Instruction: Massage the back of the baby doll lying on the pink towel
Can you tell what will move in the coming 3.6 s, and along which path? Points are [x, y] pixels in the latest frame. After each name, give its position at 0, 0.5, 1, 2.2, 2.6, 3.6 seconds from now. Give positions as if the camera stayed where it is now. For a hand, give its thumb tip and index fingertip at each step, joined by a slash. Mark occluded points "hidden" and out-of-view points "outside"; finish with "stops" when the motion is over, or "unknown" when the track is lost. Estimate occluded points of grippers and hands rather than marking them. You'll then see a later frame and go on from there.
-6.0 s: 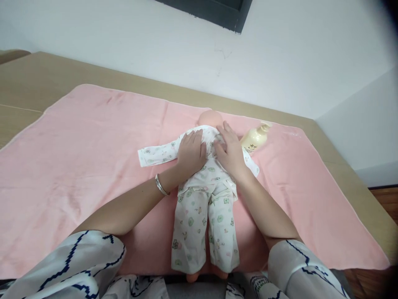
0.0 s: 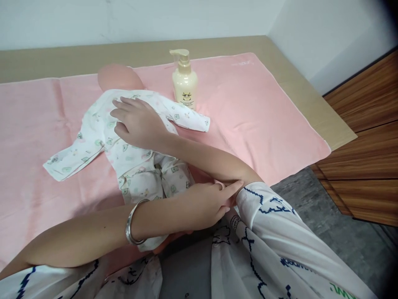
left hand: [228, 207]/[242, 180] [222, 209]/[235, 186] [221, 198]/[231, 181] [229, 205]/[238, 184] [228, 204]/[233, 182] [225, 205]/[219, 205]
right hand: [116, 127]/[113, 126] [126, 122]/[116, 117] [127, 121]/[116, 117] [130, 122]/[117, 116] [128, 120]/[116, 115] [120, 121]/[110, 119]

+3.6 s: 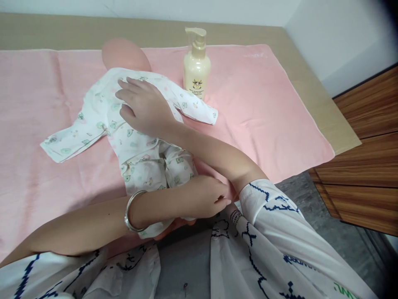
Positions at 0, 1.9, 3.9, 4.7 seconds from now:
left hand: [228, 200]/[222, 199] [210, 206]/[230, 196] [224, 215]/[231, 212] unknown

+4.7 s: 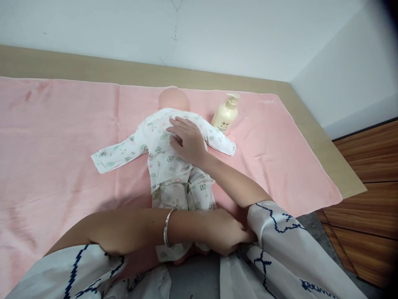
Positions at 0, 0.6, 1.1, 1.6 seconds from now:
right hand: [174, 136]/[164, 134] [231, 95]/[221, 77] [228, 100]/[220, 94] [222, 99]/[221, 93]

